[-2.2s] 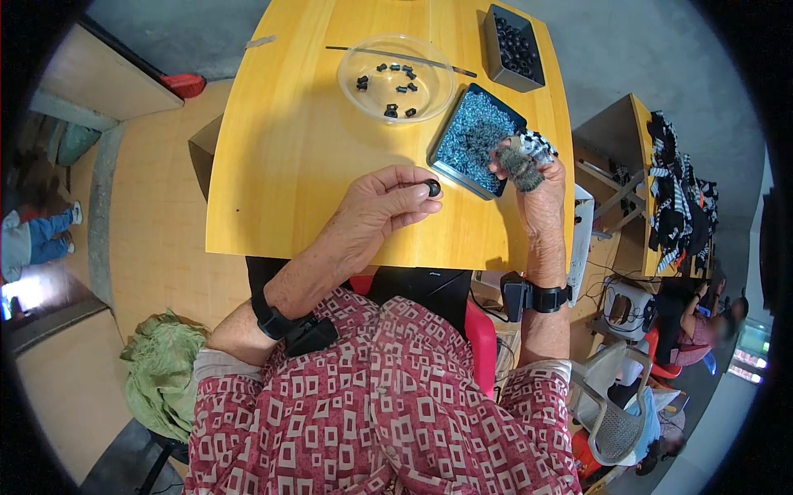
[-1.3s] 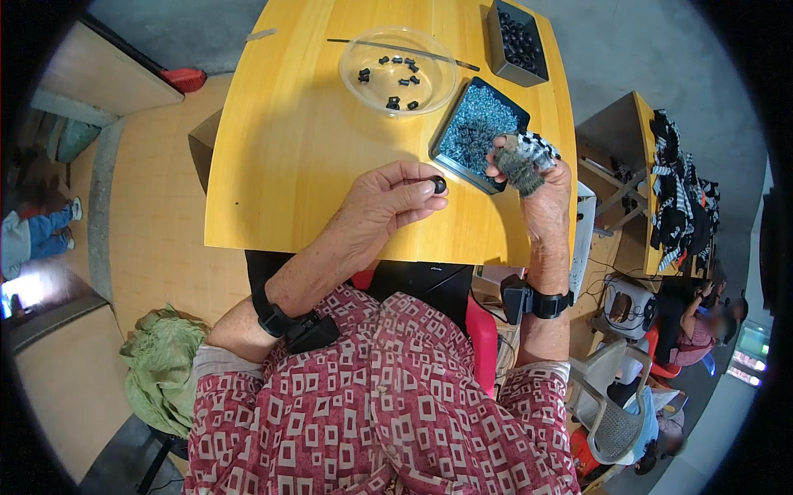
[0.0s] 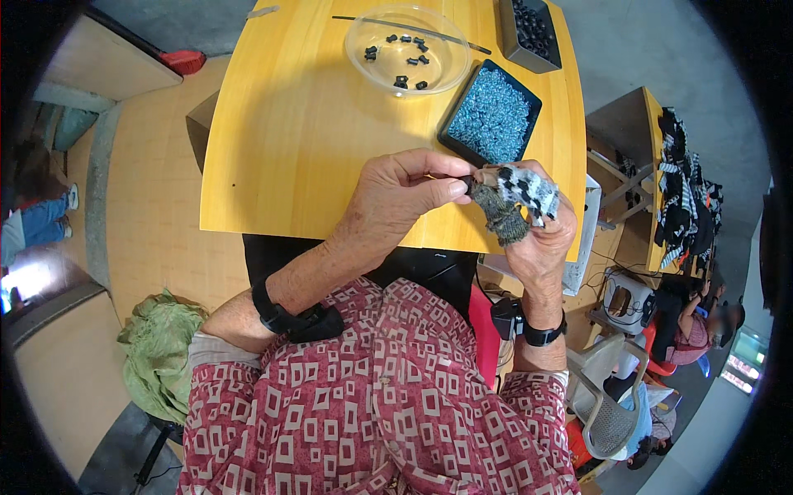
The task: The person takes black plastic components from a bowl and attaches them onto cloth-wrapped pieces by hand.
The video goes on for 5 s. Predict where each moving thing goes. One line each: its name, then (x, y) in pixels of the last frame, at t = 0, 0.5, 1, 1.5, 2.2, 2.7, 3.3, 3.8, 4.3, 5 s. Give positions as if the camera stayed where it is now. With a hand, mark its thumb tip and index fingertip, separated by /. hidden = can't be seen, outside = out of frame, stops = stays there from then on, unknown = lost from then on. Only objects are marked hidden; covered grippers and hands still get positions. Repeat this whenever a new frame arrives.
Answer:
black round plastic cap: (466, 184) (464, 181) (459, 186) (461, 186) (465, 180) (448, 167) (437, 168) (423, 146) (417, 136) (440, 151)
small black plastic insert: (413, 62) (413, 62) (413, 62) (413, 62) (413, 62) (413, 62) (413, 62) (413, 62) (433, 96) (464, 155)
left hand: (459, 188)/(466, 175) (454, 185)/(461, 169) (456, 190)/(460, 174) (451, 187)/(460, 174) (450, 183)/(459, 180) (436, 171)/(444, 165) (426, 172)/(437, 162) (410, 150)/(420, 139) (404, 140)/(414, 128) (425, 155)/(438, 143)
right hand: (483, 201)/(488, 183) (481, 208)/(487, 193) (479, 213)/(474, 192) (469, 212)/(484, 193) (463, 203)/(482, 186) (451, 200)/(463, 185) (438, 198)/(450, 179) (478, 96)/(471, 80) (440, 62)/(437, 57) (468, 181)/(483, 146)

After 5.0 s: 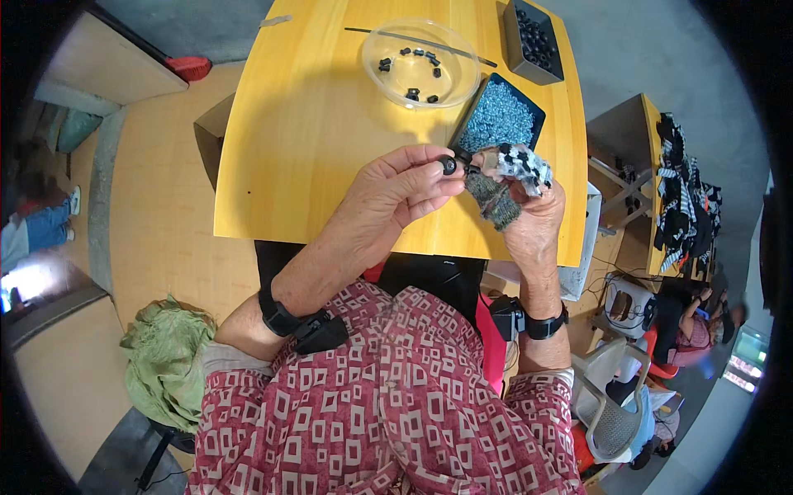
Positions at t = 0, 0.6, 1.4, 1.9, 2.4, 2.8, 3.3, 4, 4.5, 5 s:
black round plastic cap: (447, 165) (454, 181) (455, 184) (457, 188) (459, 189) (459, 190) (456, 193) (457, 208) (457, 209) (458, 199)
small black plastic insert: (471, 168) (465, 181) (469, 187) (472, 192) (471, 192) (466, 193) (464, 193) hidden hidden hidden
left hand: (434, 168)/(446, 156) (442, 184)/(451, 170) (444, 184)/(453, 176) (446, 190)/(455, 178) (448, 193)/(456, 180) (451, 194)/(457, 181) (449, 194)/(454, 185) (450, 205)/(456, 196) (451, 206)/(457, 202) (452, 199)/(457, 194)
right hand: (474, 193)/(488, 160) (472, 189)/(480, 177) (476, 207)/(482, 191) (481, 211)/(487, 198) (483, 213)/(487, 199) (484, 216)/(482, 200) (477, 215)/(476, 203) (468, 234)/(468, 215) (457, 232)/(462, 219) (457, 221)/(471, 205)

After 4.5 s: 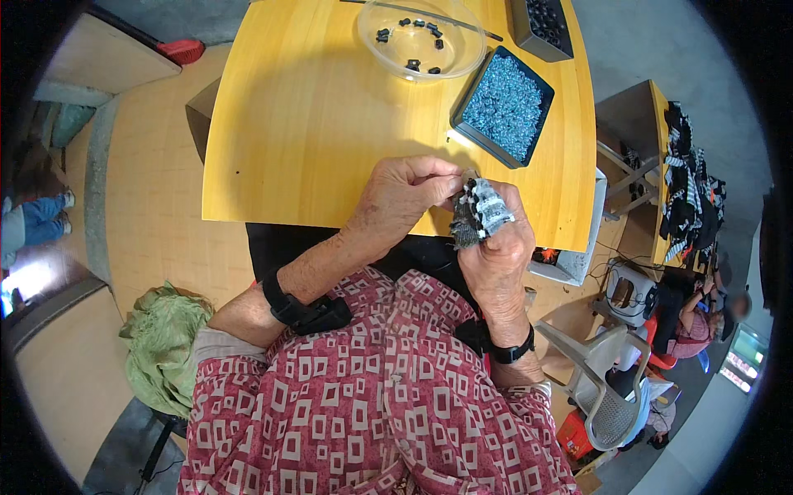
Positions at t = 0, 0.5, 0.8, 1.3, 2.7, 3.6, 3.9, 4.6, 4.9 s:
right hand: (464, 211)/(469, 197) (465, 200)/(479, 183) (459, 201)/(473, 178) (468, 206)/(483, 184) (468, 208)/(484, 194) (454, 207)/(471, 196) (453, 204)/(473, 192) (457, 212)/(482, 196) (456, 212)/(478, 200)

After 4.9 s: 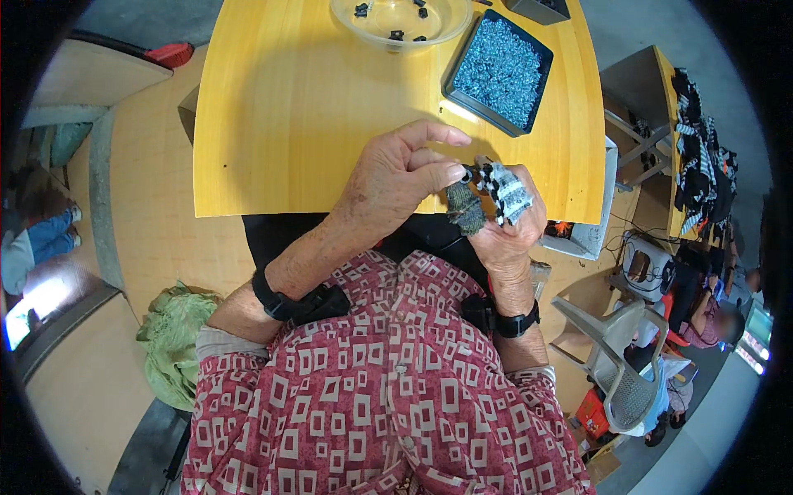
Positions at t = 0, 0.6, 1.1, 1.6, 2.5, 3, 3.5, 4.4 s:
black round plastic cap: (467, 174) (472, 180) (482, 185) (485, 188) (470, 179) (477, 181) (510, 167) (567, 130)
left hand: (460, 171)/(465, 147) (460, 179)/(466, 137) (470, 178)/(475, 148) (471, 190)/(475, 183) (483, 105)/(525, 139) (496, 111)/(531, 155) (483, 132)/(506, 152) (485, 149)/(493, 157)
right hand: (457, 189)/(479, 175) (465, 190)/(485, 178) (479, 192)/(499, 178) (474, 203)/(496, 191) (457, 191)/(481, 172) (459, 194)/(481, 174) (484, 177)/(516, 164) (548, 142)/(576, 135)

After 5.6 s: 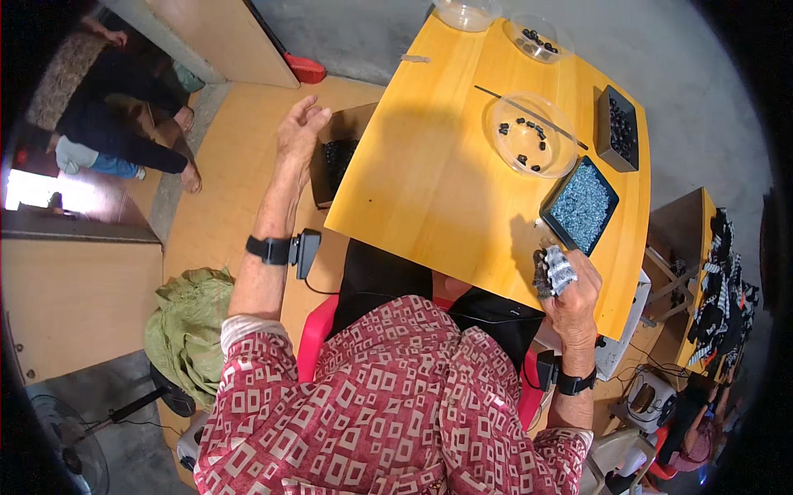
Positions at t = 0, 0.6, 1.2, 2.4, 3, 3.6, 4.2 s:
black round plastic cap: hidden hidden hidden (524, 165) (556, 245) (558, 253) (559, 253)
left hand: (325, 108)/(318, 98) (486, 250)/(495, 244) (484, 253)/(493, 250) (488, 221)/(498, 221) (545, 236)/(549, 240) (552, 254)/(550, 247) (553, 260)/(560, 227)
right hand: (547, 274)/(548, 262) (618, 251)/(624, 241) (606, 165)/(610, 156) (539, 183)/(539, 166) (548, 264)/(566, 243) (549, 271)/(568, 252) (557, 274)/(578, 254)

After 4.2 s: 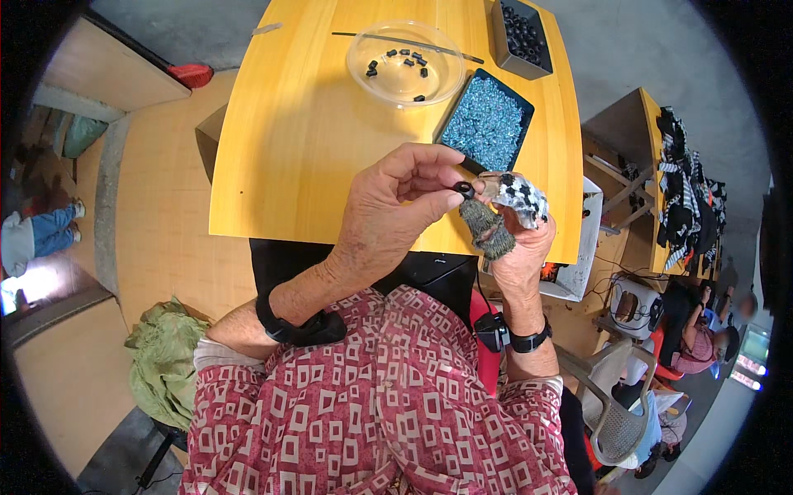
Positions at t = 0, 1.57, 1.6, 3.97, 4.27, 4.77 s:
black round plastic cap: (463, 189) (463, 185) (460, 187) hidden (427, 183) (428, 182)
left hand: (457, 200)/(456, 160) (447, 189)/(454, 186) (447, 190)/(452, 186) unknown
right hand: (468, 214)/(489, 185) (468, 207)/(474, 186) (464, 207)/(473, 188) (497, 135)/(495, 124) (496, 149)/(498, 144) (503, 138)/(496, 123)

